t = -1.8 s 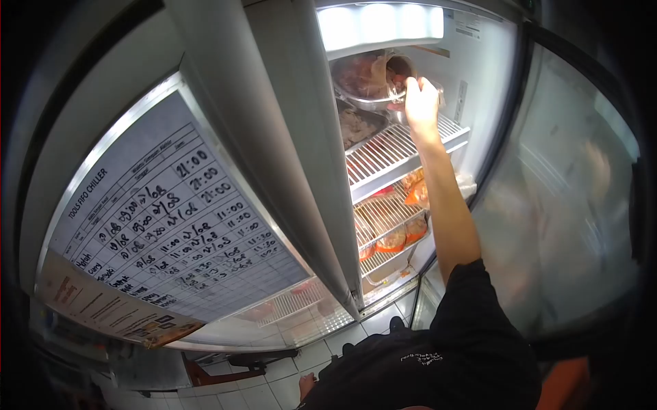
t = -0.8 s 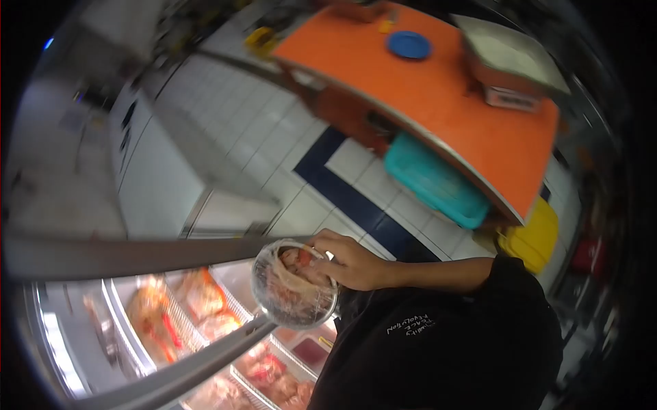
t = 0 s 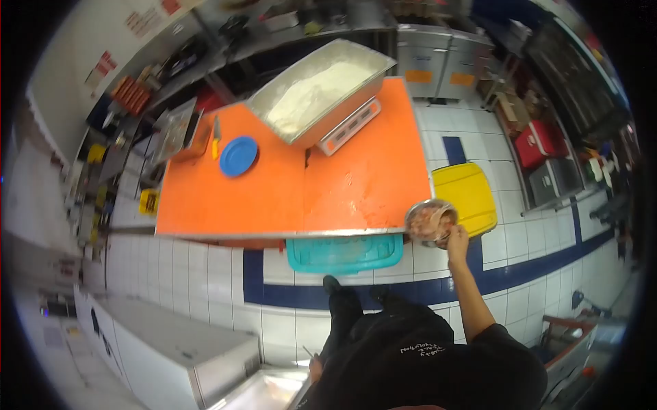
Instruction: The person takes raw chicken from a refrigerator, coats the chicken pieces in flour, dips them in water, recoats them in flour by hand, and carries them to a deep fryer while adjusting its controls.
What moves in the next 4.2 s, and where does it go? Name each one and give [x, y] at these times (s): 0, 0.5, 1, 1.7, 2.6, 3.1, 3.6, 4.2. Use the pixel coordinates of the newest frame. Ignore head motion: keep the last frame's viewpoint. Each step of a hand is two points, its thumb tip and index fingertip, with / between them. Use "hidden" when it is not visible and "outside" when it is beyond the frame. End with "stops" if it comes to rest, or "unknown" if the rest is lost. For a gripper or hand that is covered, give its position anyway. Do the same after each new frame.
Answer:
plastic-wrapped metal bowl of raw chicken: [431, 222] [341, 203] [333, 195] stops
thin white pen-like stick: [308, 353] [261, 309] [258, 296] [297, 283] [290, 339] [203, 330] hidden hidden
left hand: [316, 351]/[322, 356] [270, 310]/[274, 317] [266, 299]/[267, 305] [299, 288]/[300, 292] [286, 343]/[292, 345] [201, 336]/[207, 337] [193, 349]/[193, 348] [136, 286]/[139, 289]
right hand: [450, 227]/[447, 228] [358, 208]/[357, 209] [396, 281]/[401, 282] [418, 324]/[419, 332] [293, 334]/[302, 339] [210, 318]/[216, 325] [170, 250]/[177, 255] [161, 229]/[165, 230]

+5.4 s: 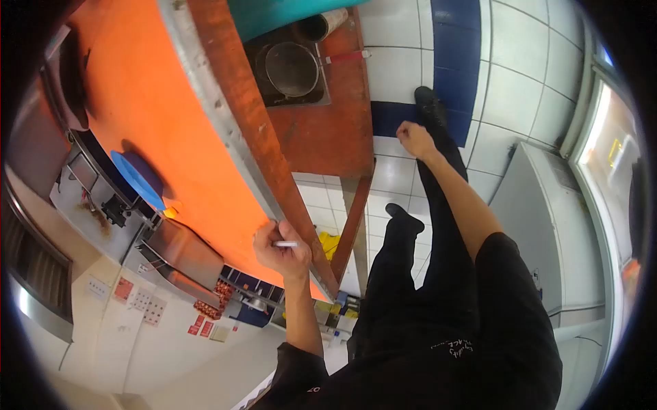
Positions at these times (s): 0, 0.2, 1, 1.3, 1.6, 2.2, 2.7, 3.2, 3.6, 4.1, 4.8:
steel pan of orange seasoned flour: hidden [251, 84] [243, 69] [268, 76] [307, 157] [436, 333] [431, 385] [261, 319] [192, 233] [166, 238] [171, 192]
thin white pen-like stick: [285, 244] [284, 249] [288, 251] [288, 250] [287, 238] [277, 302] [319, 352] [283, 345] [284, 345] [263, 331] hidden
left hand: [284, 223]/[271, 224] [283, 224]/[270, 231] [286, 226]/[273, 233] [285, 226]/[273, 237] [284, 222]/[279, 229] [276, 307]/[277, 297] [319, 360]/[322, 347] [280, 348]/[279, 333] [284, 350]/[288, 332] [257, 328]/[263, 319] [178, 355]/[182, 348]
right hand: [400, 133]/[401, 133] [377, 106]/[377, 106] [239, 108]/[258, 89] [269, 121]/[284, 99] [337, 156]/[354, 135] [484, 370]/[494, 351] outside outside unknown

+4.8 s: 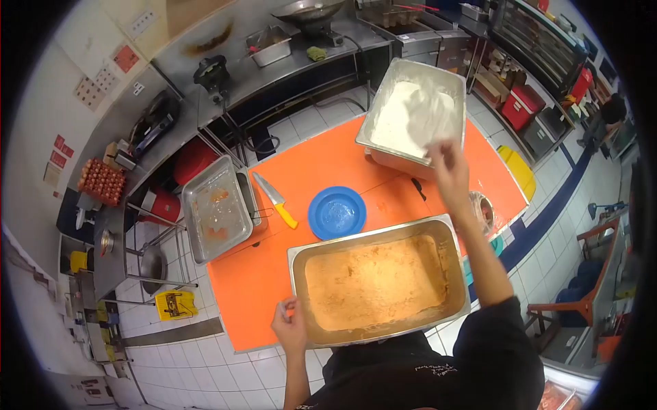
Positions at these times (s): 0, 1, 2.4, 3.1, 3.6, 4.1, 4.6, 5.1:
steel pan of orange seasoned flour: [378, 282] [378, 282] [378, 282] [378, 282] [378, 282] [378, 282] [373, 286] [301, 301]
thin white pen-like stick: hidden [431, 313] [440, 319] [444, 317] [445, 317] [440, 324] [313, 345] [258, 369]
left hand: [298, 303]/[294, 301] [436, 315]/[431, 310] [443, 319]/[440, 315] [447, 317]/[444, 314] [447, 319]/[444, 316] [450, 321]/[446, 315] [327, 341]/[308, 345] [264, 363]/[263, 363]
right hand: [433, 150]/[431, 149] [424, 288]/[409, 288] [424, 294]/[414, 294] [432, 281]/[413, 276] [430, 275]/[409, 271] [438, 256]/[427, 256] [458, 243]/[448, 251] [370, 273]/[371, 260]

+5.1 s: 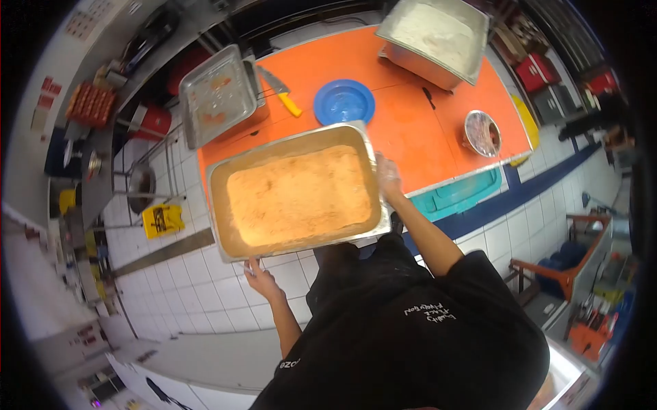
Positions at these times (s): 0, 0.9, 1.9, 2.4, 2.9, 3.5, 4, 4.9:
plastic-wrapped metal bowl of raw chicken: [481, 134] [480, 133] [425, 143] [371, 161] stops
steel pan of orange seasoned flour: [298, 192] [273, 186] stops
thin white pen-like stick: [247, 265] [268, 260] [267, 288] [251, 273] [252, 284] [250, 274] [256, 283] [251, 282]
left hand: [255, 257]/[253, 259] [278, 251]/[273, 250] [273, 284]/[274, 286] [256, 271]/[258, 272] [258, 283]/[259, 284] [255, 272]/[259, 272] [263, 283]/[264, 283] [257, 280]/[259, 282]
right hand: [375, 164]/[377, 152] [486, 132]/[486, 134] [410, 150]/[411, 142] [365, 181]/[362, 170] [375, 169]/[375, 163] [290, 162]/[288, 173] [284, 167]/[288, 172] [364, 177]/[361, 171]

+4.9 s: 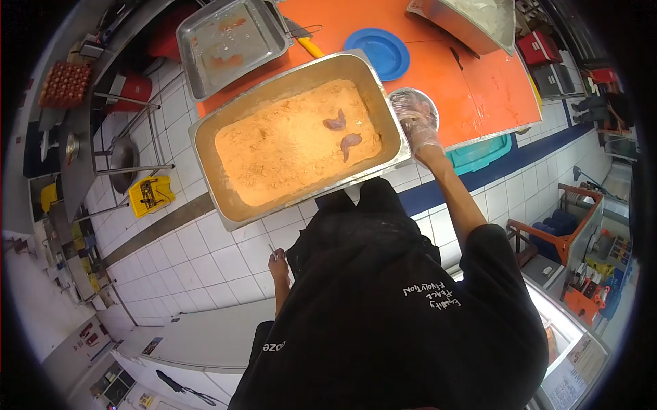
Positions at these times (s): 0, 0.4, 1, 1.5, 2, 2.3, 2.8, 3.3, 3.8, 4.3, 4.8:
thin white pen-like stick: [273, 251] [273, 251] [272, 249] [273, 249] [273, 246] [273, 247] [275, 249] [277, 247] [278, 253] [284, 266] [284, 273]
left hand: [281, 249]/[282, 250] [282, 249]/[283, 251] [281, 246]/[282, 248] [281, 248]/[281, 248] [282, 244]/[283, 245] [281, 246]/[282, 246] [282, 247]/[284, 247] [284, 243]/[286, 244] [286, 251]/[287, 251] [290, 264]/[292, 262] [291, 271]/[292, 270]
right hand: [408, 129]/[403, 123] [406, 120]/[399, 108] [408, 132]/[404, 130] [429, 126]/[420, 126] [453, 117]/[443, 120] [414, 139]/[410, 138] [412, 128]/[411, 130] [434, 103]/[420, 109] [352, 118]/[346, 121] [320, 144]/[318, 139] [292, 153]/[289, 133]

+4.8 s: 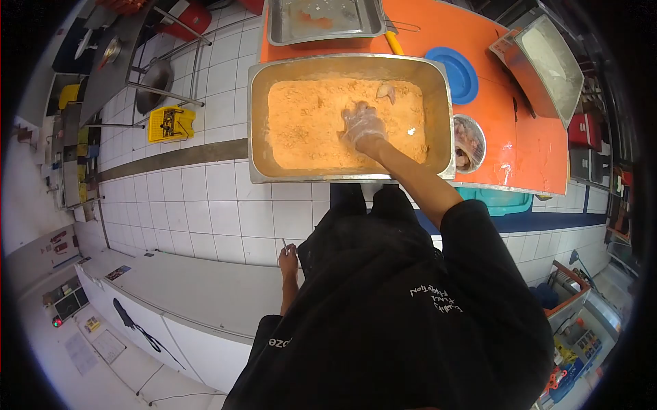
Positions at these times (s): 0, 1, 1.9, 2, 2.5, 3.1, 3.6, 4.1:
plastic-wrapped metal bowl of raw chicken: [467, 145] [467, 145] [467, 145] [467, 145] [467, 148] [504, 193] [524, 305] [529, 323]
thin white pen-like stick: [284, 245] [286, 238] [412, 81] [435, 55] hidden hidden hidden hidden
left hand: [293, 245]/[293, 245] [296, 238]/[295, 238] [386, 64]/[384, 68] [446, 60]/[443, 60] [466, 118]/[463, 109] [499, 156]/[500, 156] [528, 277]/[529, 274] [535, 306]/[535, 306]
right hand: [346, 131]/[350, 111] [347, 138]/[343, 117] [386, 119]/[382, 122] [408, 125]/[407, 128] [433, 328]/[428, 333] [434, 401]/[432, 401] [451, 409]/outside outside

